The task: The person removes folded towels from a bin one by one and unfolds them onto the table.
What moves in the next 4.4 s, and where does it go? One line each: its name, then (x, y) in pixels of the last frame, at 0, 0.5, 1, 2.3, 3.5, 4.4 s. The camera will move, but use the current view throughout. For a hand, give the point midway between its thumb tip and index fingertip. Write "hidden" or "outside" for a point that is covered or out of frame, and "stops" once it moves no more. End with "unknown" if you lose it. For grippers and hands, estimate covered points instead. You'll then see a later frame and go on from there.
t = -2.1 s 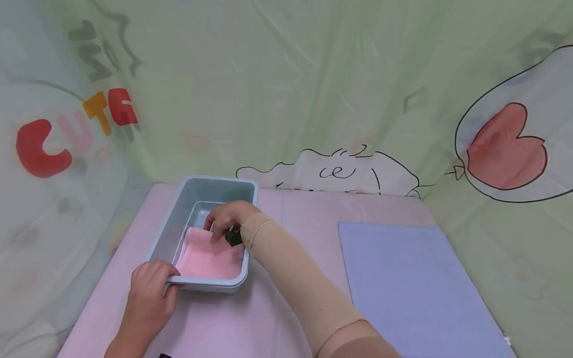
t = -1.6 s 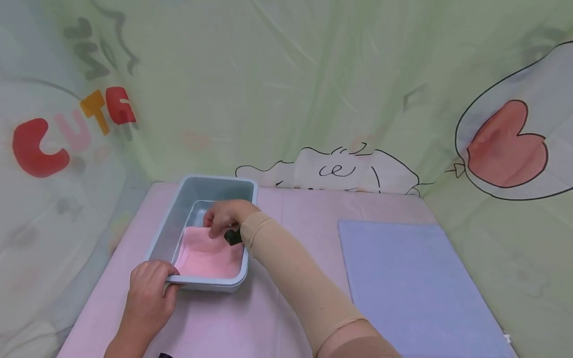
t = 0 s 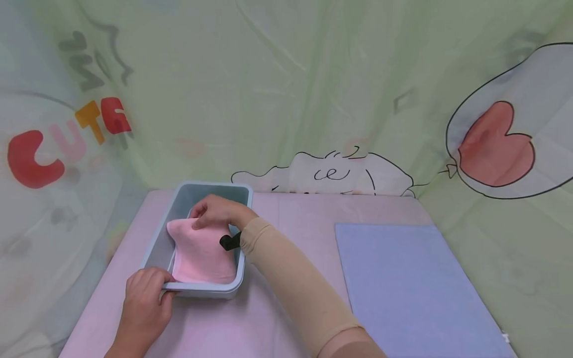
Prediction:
light blue plastic bin: (199, 239) (198, 239) (198, 239) (179, 238) (163, 217) (155, 213)
pink towel: (202, 251) (199, 249) (199, 242) (206, 226) (206, 288) (213, 312)
left hand: (186, 285) (186, 285) (184, 286) (170, 276) (147, 257) (135, 250)
right hand: (206, 226) (201, 225) (200, 217) (212, 195) (216, 262) (226, 278)

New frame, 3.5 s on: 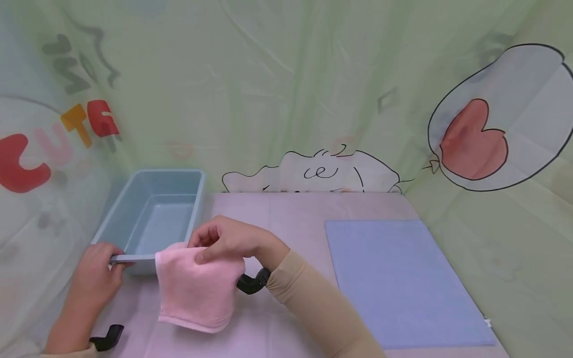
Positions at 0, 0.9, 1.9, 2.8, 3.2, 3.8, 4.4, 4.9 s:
light blue plastic bin: (154, 219) (145, 215) (143, 212) (140, 213) stops
pink towel: (199, 286) (206, 311) (214, 293) stops
left hand: (138, 259) (126, 253) (125, 251) (123, 249) (130, 251) (171, 283) (201, 317) (202, 324)
right hand: (208, 260) (218, 277) (233, 258) (234, 254) (233, 253) (223, 246) (217, 252) (218, 251)

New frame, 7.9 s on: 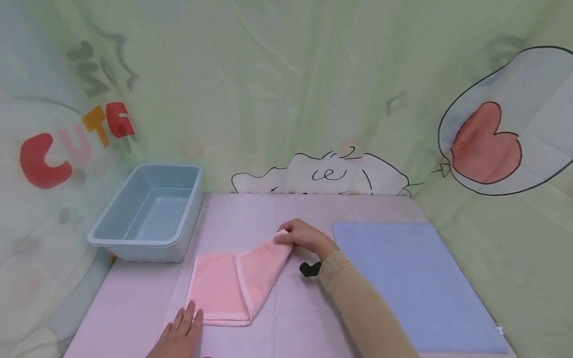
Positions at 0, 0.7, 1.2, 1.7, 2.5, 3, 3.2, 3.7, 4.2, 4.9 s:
pink towel: (237, 282) (240, 282) (243, 283) (246, 284) (251, 285) (256, 291) stops
right hand: (290, 241) (296, 239) (299, 240) (308, 250) (319, 265) (319, 270) (315, 263) (301, 243) (295, 245) (298, 259)

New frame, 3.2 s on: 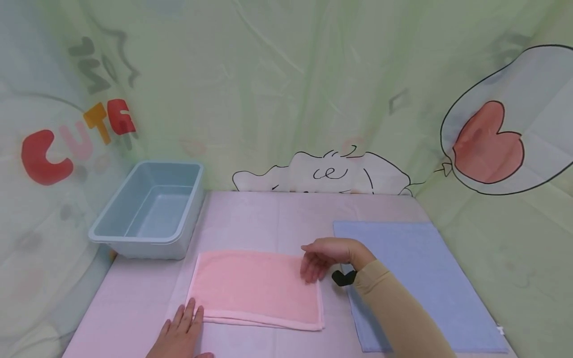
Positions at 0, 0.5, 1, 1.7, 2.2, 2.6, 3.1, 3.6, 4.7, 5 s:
left hand: (225, 329) (239, 319) (244, 326) (245, 333) (243, 328) (240, 322) unknown
right hand: (315, 262) (301, 242) (295, 244) (298, 258) (301, 260) (303, 261) (306, 263) (309, 267) (310, 278) (307, 283)

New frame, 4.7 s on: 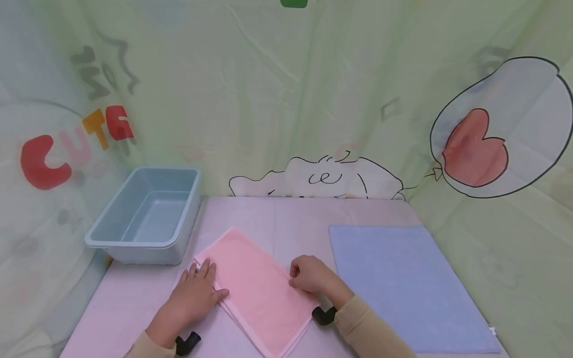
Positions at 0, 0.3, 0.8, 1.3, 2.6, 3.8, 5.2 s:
pink towel: (256, 289) (254, 289) (251, 289) (245, 288) (241, 289) stops
left hand: (234, 277) (234, 270) (237, 259) (239, 250) (241, 249) (209, 305) unknown
right hand: (306, 281) (303, 285) (298, 295) (290, 303) (285, 311) (249, 267) (226, 277)

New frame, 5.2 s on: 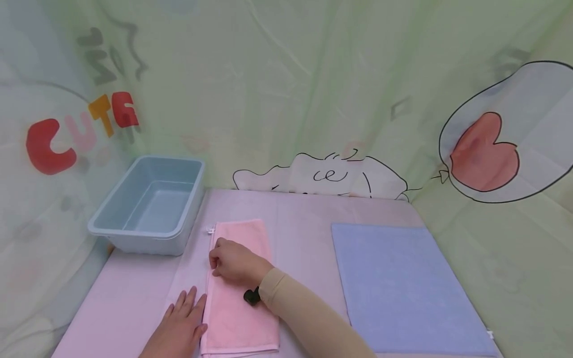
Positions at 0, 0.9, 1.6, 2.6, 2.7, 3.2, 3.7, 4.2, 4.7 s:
pink towel: (240, 285) (240, 285) (242, 286) (242, 285) (242, 285) (244, 285) (249, 285) (253, 284) (256, 285)
right hand: (228, 271) (233, 275) (247, 266) (275, 261) (278, 261) (295, 261) (314, 265) (328, 268) (331, 271)

